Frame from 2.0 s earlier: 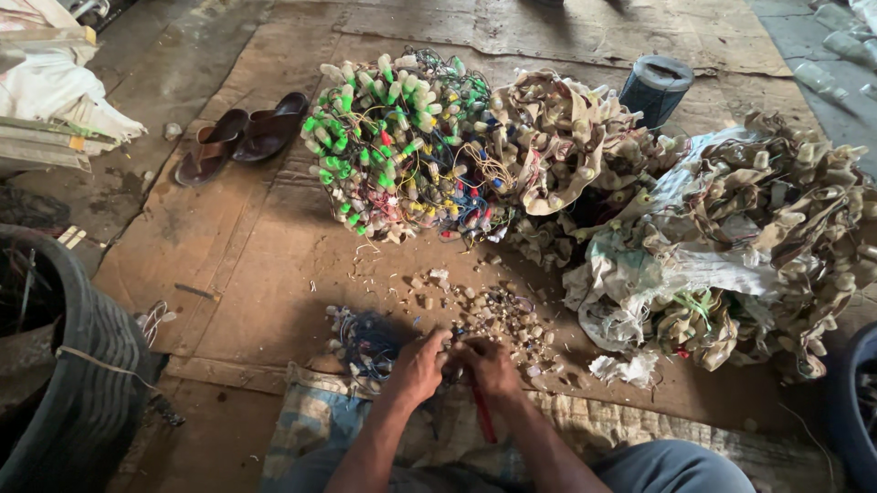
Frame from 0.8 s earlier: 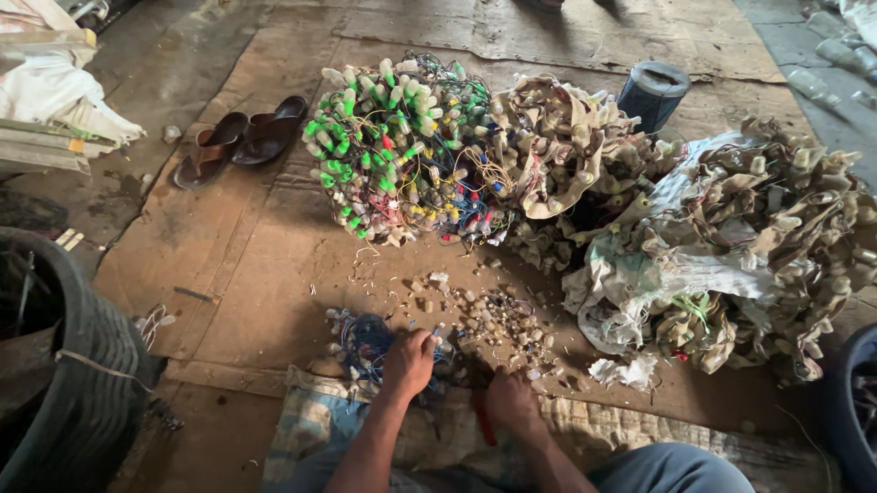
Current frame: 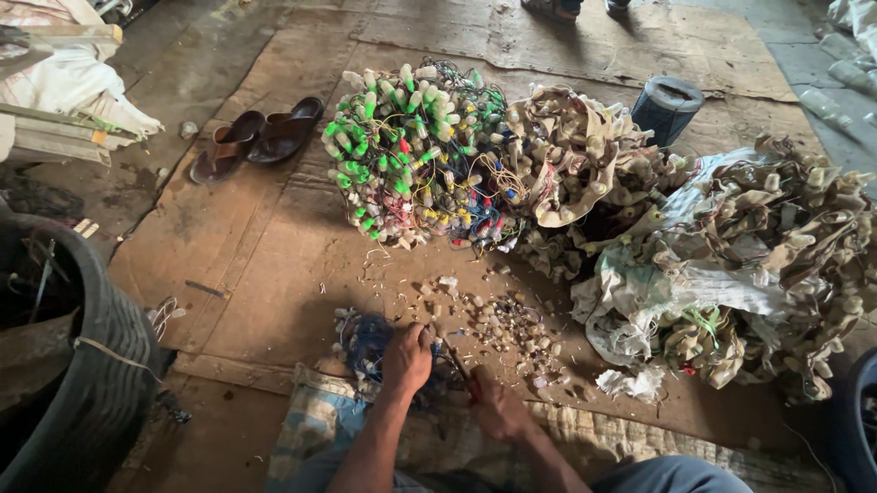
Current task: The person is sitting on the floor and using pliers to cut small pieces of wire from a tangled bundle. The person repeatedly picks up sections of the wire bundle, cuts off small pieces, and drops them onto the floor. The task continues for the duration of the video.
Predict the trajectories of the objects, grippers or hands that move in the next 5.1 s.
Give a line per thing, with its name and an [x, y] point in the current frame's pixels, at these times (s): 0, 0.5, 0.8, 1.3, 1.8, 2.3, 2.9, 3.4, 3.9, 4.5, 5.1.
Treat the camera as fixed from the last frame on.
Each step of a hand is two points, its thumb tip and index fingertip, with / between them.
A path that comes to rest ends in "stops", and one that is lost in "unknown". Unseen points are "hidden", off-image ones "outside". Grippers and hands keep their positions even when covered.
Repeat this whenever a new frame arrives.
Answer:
red-handled pliers: [466, 377] [464, 377] [466, 373] [488, 357] [489, 385] [519, 385] stops
tangled blue wire bundle with small bulbs: [384, 352] [384, 352] [384, 349] [387, 352] [389, 357] [403, 347] [405, 325] [434, 337] [422, 358] [425, 342] [422, 334]
left hand: [426, 335]/[426, 334] [425, 336]/[425, 336] [429, 340]/[427, 340] [422, 329]/[421, 331] [416, 326]/[411, 322] [385, 345]/[376, 343] [396, 324]/[391, 325] [421, 341]/[426, 346] [412, 340]/[404, 345] [444, 375]/[429, 368] [428, 349]/[418, 339]
right hand: [476, 395]/[474, 387] [475, 375]/[457, 376] [477, 390]/[476, 377] [481, 368]/[485, 390] [492, 381]/[506, 377] [442, 410]/[446, 380] [484, 340]/[487, 325] [426, 391]/[443, 341] [461, 348]/[460, 348] [463, 350]/[461, 349] [452, 360]/[448, 346]

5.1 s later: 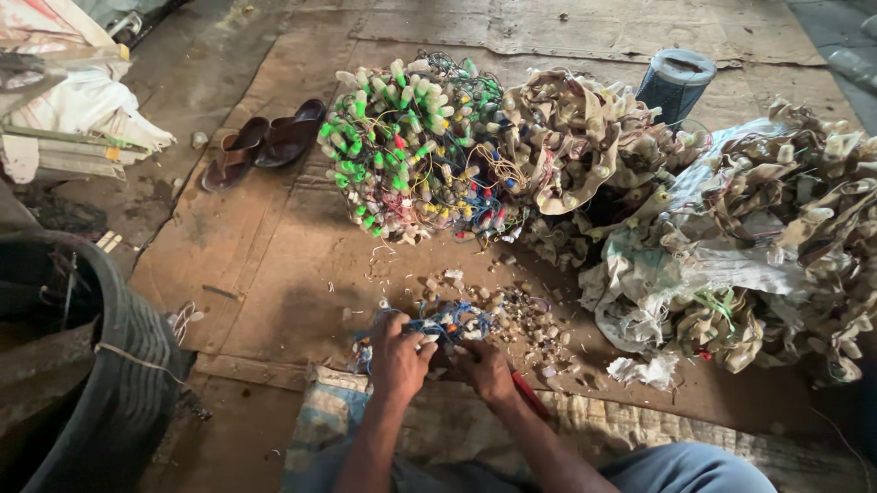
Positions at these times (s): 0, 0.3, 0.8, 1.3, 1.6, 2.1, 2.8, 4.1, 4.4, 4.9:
red-handled pliers: [518, 382] [518, 382] [518, 382] [518, 382] [518, 382] [518, 382] [518, 382] [489, 364] [473, 385] [474, 383]
tangled blue wire bundle with small bulbs: [428, 333] [413, 347] [409, 349] [403, 353] [410, 352] [416, 358] [414, 353] stops
left hand: [433, 347]/[422, 337] [450, 344]/[447, 332] [446, 358]/[451, 349] [456, 353]/[454, 348] [452, 354]/[454, 347] [450, 348]/[452, 338] [452, 361]/[459, 337] [435, 333]/[435, 333] [439, 335]/[438, 335] [442, 340]/[439, 337]
right hand: [459, 358]/[455, 344] [450, 370]/[447, 353] [465, 349]/[465, 347] [468, 350]/[465, 351] [463, 354]/[459, 348] [508, 337]/[515, 316] [478, 347]/[478, 354] [509, 377]/[518, 387] [485, 403]/[500, 407] [485, 401]/[499, 400]

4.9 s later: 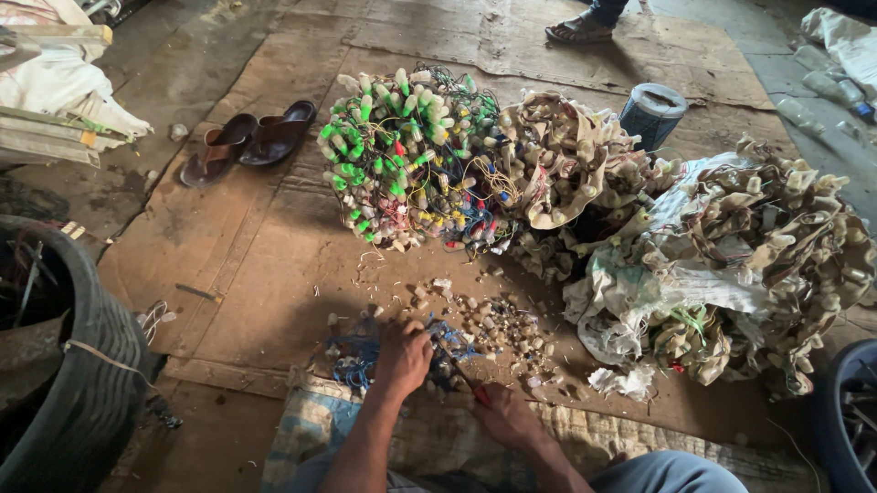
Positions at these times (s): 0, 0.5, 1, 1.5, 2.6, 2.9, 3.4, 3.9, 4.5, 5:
red-handled pliers: [470, 385] [459, 377] [487, 363] [481, 389] [478, 411] [478, 411] [478, 411] [478, 411] [480, 391] [492, 367]
left hand: [429, 344]/[426, 341] [430, 343]/[429, 338] [427, 347]/[434, 335] [433, 349]/[432, 343] [450, 361]/[443, 356] [439, 361]/[438, 359] [438, 360]/[438, 353] [441, 359]/[446, 350] [425, 339]/[423, 338] [428, 341]/[425, 338]
right hand: [471, 404]/[483, 403] [462, 397]/[477, 397] [482, 374]/[484, 393] [479, 398]/[484, 400] [458, 354]/[454, 357] [463, 353]/[457, 358] [463, 355]/[469, 340] [465, 355]/[460, 351] [479, 401]/[499, 407] [489, 385]/[487, 375]

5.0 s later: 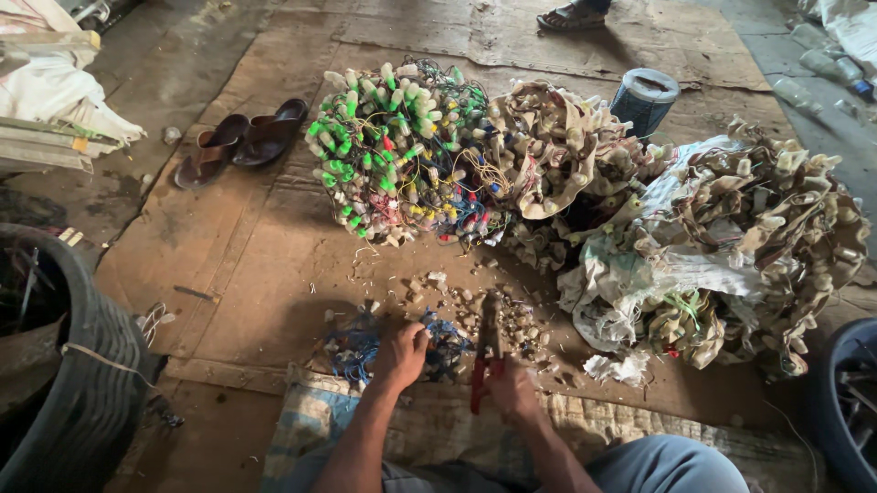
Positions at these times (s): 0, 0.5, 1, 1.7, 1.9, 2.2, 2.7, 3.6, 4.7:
red-handled pliers: [488, 356] [459, 365] [464, 372] [461, 367] [459, 364] [452, 363] [476, 349] [495, 395] [495, 395]
left hand: [425, 332]/[422, 330] [423, 329]/[418, 326] [424, 332]/[419, 328] [426, 336]/[422, 335] [426, 334]/[422, 334] [427, 334]/[424, 335] [414, 323]/[410, 319] [417, 353]/[427, 339] [433, 352]/[434, 345]
right hand: [487, 374]/[484, 364] [456, 396]/[456, 392] [475, 372]/[468, 389] [470, 396]/[471, 388] [463, 389]/[468, 373] [453, 387]/[460, 388] [473, 366]/[473, 374] [434, 358]/[443, 344] [449, 335]/[444, 346]

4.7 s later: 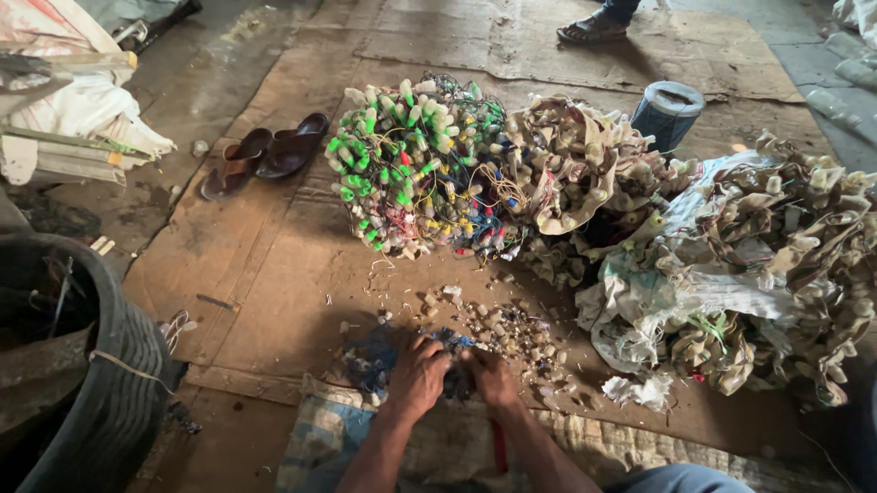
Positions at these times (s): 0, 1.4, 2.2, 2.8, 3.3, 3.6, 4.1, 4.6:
red-handled pliers: [496, 425] [496, 425] [496, 425] [501, 399] [490, 390] [479, 401] [481, 402] [474, 392]
right hand: [463, 349]/[458, 359] [459, 358]/[455, 357] [598, 335]/[616, 313] [512, 407]/[520, 411] [503, 407]/[498, 422] [494, 415]/[498, 419] [499, 419]/[501, 421] [475, 412]/[488, 421]

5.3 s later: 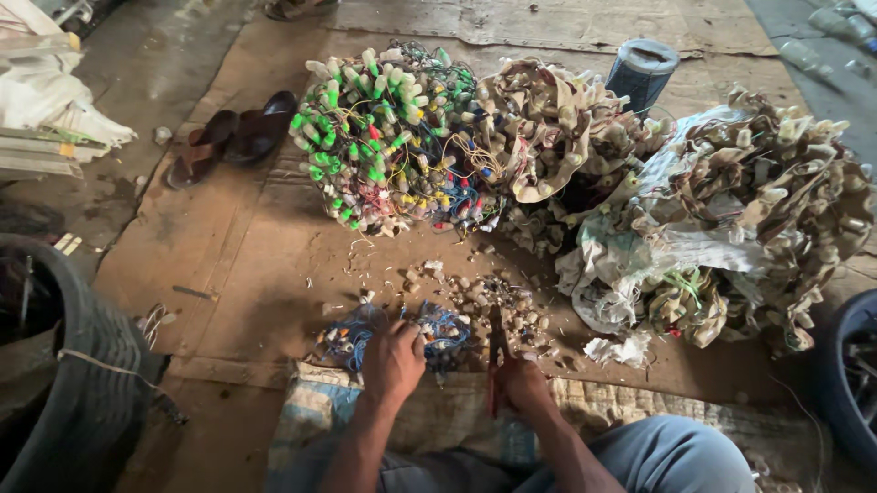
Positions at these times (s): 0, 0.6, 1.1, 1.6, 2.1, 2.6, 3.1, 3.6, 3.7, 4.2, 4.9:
red-handled pliers: [499, 356] [524, 381] [524, 381] [504, 374] [492, 344] [474, 368] [471, 365] [464, 360] [465, 361] [487, 365] [491, 389]
left hand: [421, 339]/[418, 331] [440, 353]/[440, 343] [445, 355]/[451, 340] [449, 338]/[445, 336] [432, 321]/[429, 320] [431, 327]/[427, 325] [427, 329]/[428, 325] [431, 329]/[429, 327] [430, 329]/[428, 328] [378, 301]/[386, 302] [375, 314]/[383, 316]
right hand: [495, 374]/[499, 381] [484, 358]/[498, 342] [468, 349]/[457, 341] [499, 349]/[503, 344] [492, 368]/[500, 370] [487, 383]/[478, 377] [485, 374]/[479, 379] [469, 375]/[481, 365] [460, 374]/[477, 384] [493, 384]/[502, 383] [411, 386]/[426, 352]

